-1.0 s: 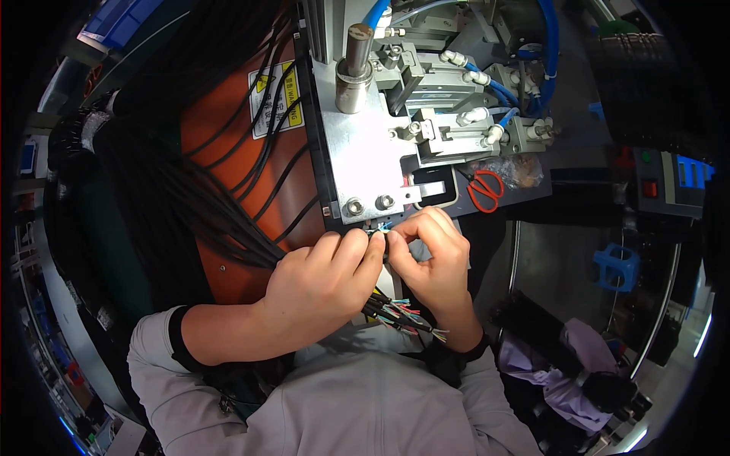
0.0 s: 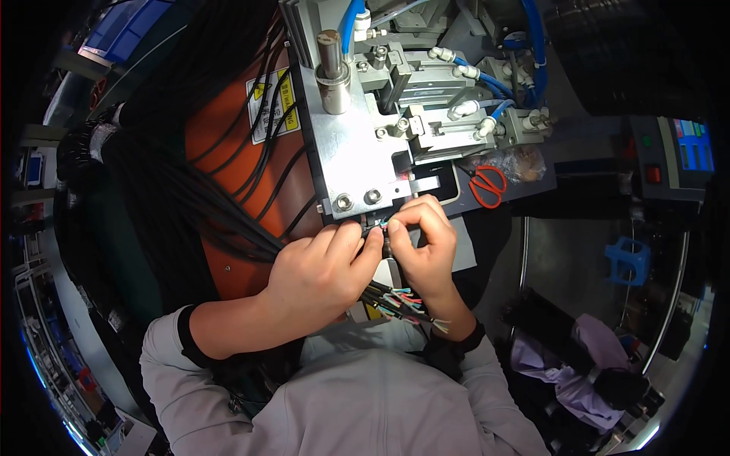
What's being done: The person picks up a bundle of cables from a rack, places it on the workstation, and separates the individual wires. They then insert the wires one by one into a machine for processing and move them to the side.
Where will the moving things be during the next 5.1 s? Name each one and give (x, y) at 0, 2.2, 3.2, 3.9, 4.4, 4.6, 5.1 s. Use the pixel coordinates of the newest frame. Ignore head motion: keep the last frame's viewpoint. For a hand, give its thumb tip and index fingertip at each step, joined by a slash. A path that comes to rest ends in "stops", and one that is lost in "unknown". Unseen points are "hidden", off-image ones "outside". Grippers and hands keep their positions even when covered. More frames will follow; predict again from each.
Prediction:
bundle of black cables with coloured wire ends: (228, 222) (224, 207) (232, 215) (233, 224) (230, 215) (230, 216) (224, 207)
left hand: (358, 251)/(371, 230) (372, 267)/(367, 244) (353, 271)/(377, 239) (359, 250)/(367, 232) (343, 254)/(349, 234) (338, 258)/(339, 240) (381, 278)/(379, 251)
right hand: (389, 224)/(396, 224) (366, 269)/(380, 247) (399, 244)/(408, 242) (390, 222)/(396, 224) (388, 218)/(394, 219) (385, 222)/(394, 220) (401, 277)/(408, 260)

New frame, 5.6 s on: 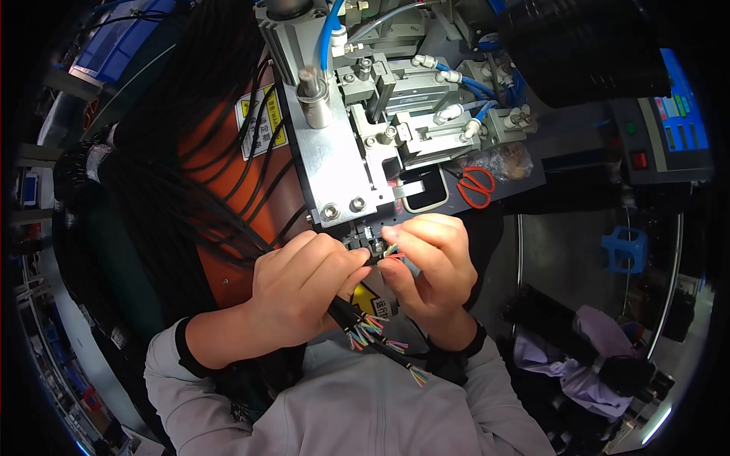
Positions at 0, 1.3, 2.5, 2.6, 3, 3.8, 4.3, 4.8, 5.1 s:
bundle of black cables with coloured wire ends: (222, 226) (227, 240) (224, 224) (224, 223) (221, 221) (221, 218) (221, 217) (228, 228) (227, 230)
left hand: (360, 266)/(355, 255) (345, 268)/(358, 238) (366, 277)/(364, 255) (366, 273)/(364, 252) (357, 266)/(356, 255) (364, 266)/(358, 259) (359, 270)/(357, 262) (344, 276)/(366, 244) (342, 275)/(363, 241)
right hand: (376, 254)/(387, 242) (383, 231)/(388, 233) (378, 277)/(386, 257) (375, 273)/(383, 250) (371, 267)/(374, 248) (379, 260)/(387, 244) (374, 269)/(383, 255) (398, 236)/(403, 235) (385, 231)/(393, 234)

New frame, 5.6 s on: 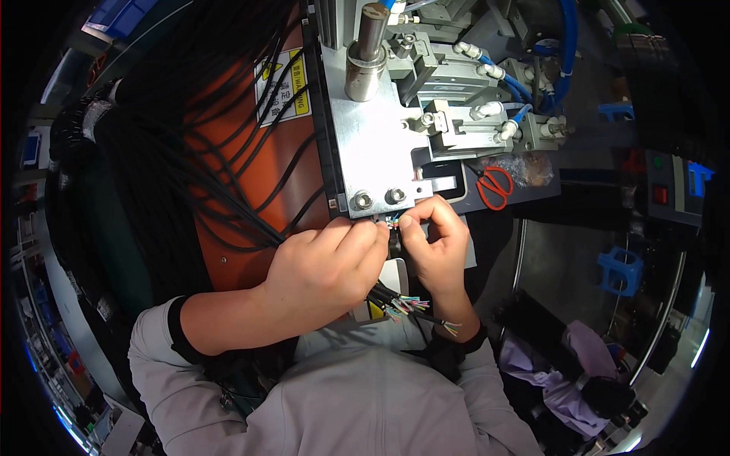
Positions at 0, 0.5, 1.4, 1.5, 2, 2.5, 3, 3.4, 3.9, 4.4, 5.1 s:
bundle of black cables with coloured wire ends: (230, 207) (226, 203) (231, 189) (227, 189) (225, 188) (225, 194) (224, 200) stops
left hand: (362, 250)/(370, 233) (344, 258)/(361, 232) (393, 286)/(400, 253) (387, 279)/(392, 251) (380, 274)/(383, 260) (359, 279)/(389, 241) (360, 265)/(386, 238) (357, 256)/(376, 230) (355, 255)/(378, 228) (355, 261)/(380, 232) (355, 267)/(385, 237)
right hand: (399, 223)/(407, 224) (399, 219)/(407, 217) (428, 288)/(446, 267) (388, 291)/(403, 266) (391, 269)/(408, 244) (411, 260)/(419, 248) (405, 229)/(409, 225) (400, 223)/(405, 222) (398, 224)/(405, 222) (403, 245)/(414, 234) (408, 239)/(416, 232)

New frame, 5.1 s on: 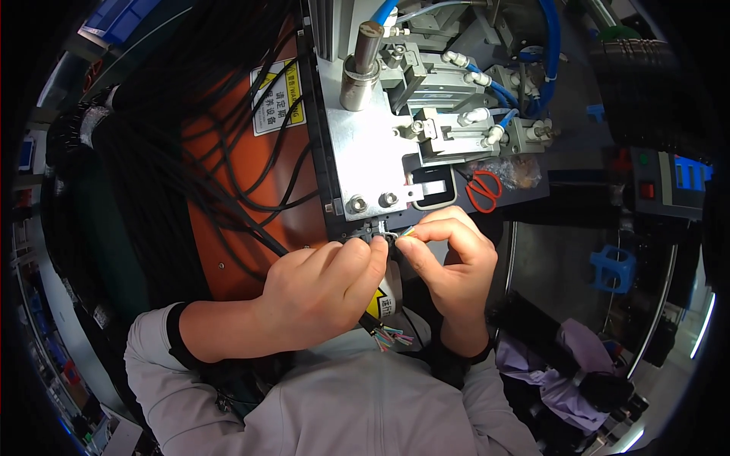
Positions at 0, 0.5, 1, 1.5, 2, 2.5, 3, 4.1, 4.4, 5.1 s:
bundle of black cables with coloured wire ends: (222, 205) (223, 208) (226, 208) (223, 203) (220, 203) (224, 192) (228, 187) (230, 195) stops
left hand: (352, 269)/(380, 239) (356, 263)/(387, 238) (358, 256)/(369, 234) (356, 255)/(366, 236) (345, 255)/(352, 238) (366, 268)/(374, 242) (378, 272)/(380, 247) (355, 262)/(385, 242) (354, 262)/(369, 238) (354, 249)/(374, 226)
right hand: (402, 240)/(410, 234) (402, 230)/(404, 224) (393, 225)/(399, 226) (392, 226)/(396, 227) (390, 219)/(393, 219) (390, 287)/(400, 274) (395, 270)/(417, 249) (400, 237)/(403, 231) (395, 227)/(400, 227) (389, 219)/(393, 222)

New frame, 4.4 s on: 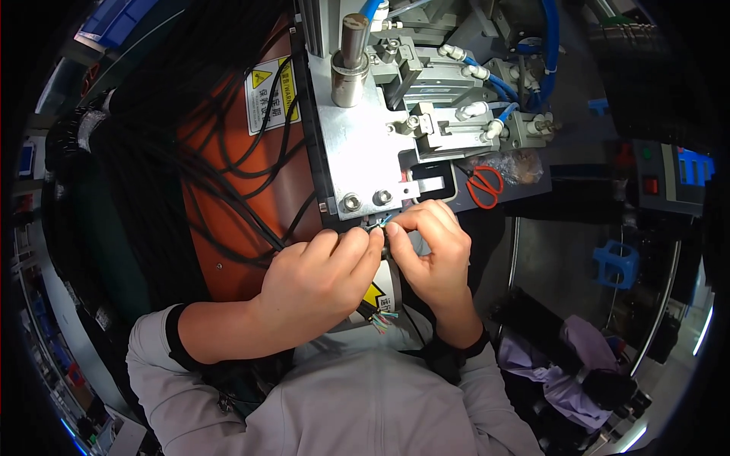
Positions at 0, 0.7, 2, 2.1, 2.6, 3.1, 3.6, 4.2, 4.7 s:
bundle of black cables with coloured wire ends: (222, 196) (222, 194) (222, 185) (222, 185) (227, 180) (223, 190) stops
left hand: (352, 261)/(366, 236) (351, 248)/(371, 225) (370, 267)/(378, 249) (368, 267)/(377, 248) (351, 267)/(374, 236) (351, 258)/(369, 234) (355, 247)/(365, 228) (347, 253)/(354, 232) (364, 263)/(369, 252)
right hand: (393, 225)/(399, 225) (387, 217)/(391, 220) (382, 263)/(402, 249) (384, 260)/(404, 248) (399, 255)/(409, 248) (391, 223)/(398, 225) (387, 222)/(392, 226) (373, 289)/(383, 280) (392, 268)/(388, 253)

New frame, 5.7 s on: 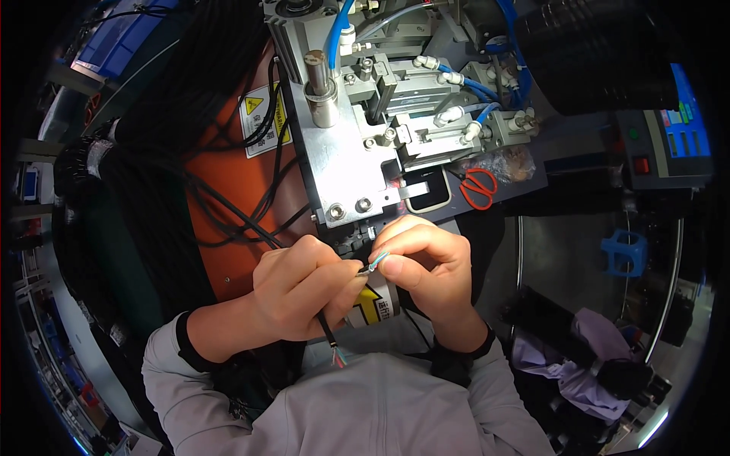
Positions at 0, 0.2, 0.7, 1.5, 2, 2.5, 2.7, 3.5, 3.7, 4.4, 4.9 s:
left hand: (354, 273)/(352, 262) (355, 267)/(362, 256) (354, 262)/(360, 244) (343, 272)/(366, 241) (351, 258)/(356, 246) (332, 266)/(347, 243) (323, 264)/(331, 237) (348, 266)/(351, 260) (349, 263)/(351, 258) (350, 266)/(350, 258) (357, 265)/(361, 257)
right hand: (375, 268)/(374, 254) (381, 267)/(382, 252) (388, 242)/(393, 240) (387, 233)/(391, 234) (385, 232)/(392, 230) (378, 233)/(383, 226) (381, 248)/(389, 238) (371, 271)/(377, 255) (368, 264)/(370, 244) (372, 258)/(380, 247) (379, 264)/(385, 251)

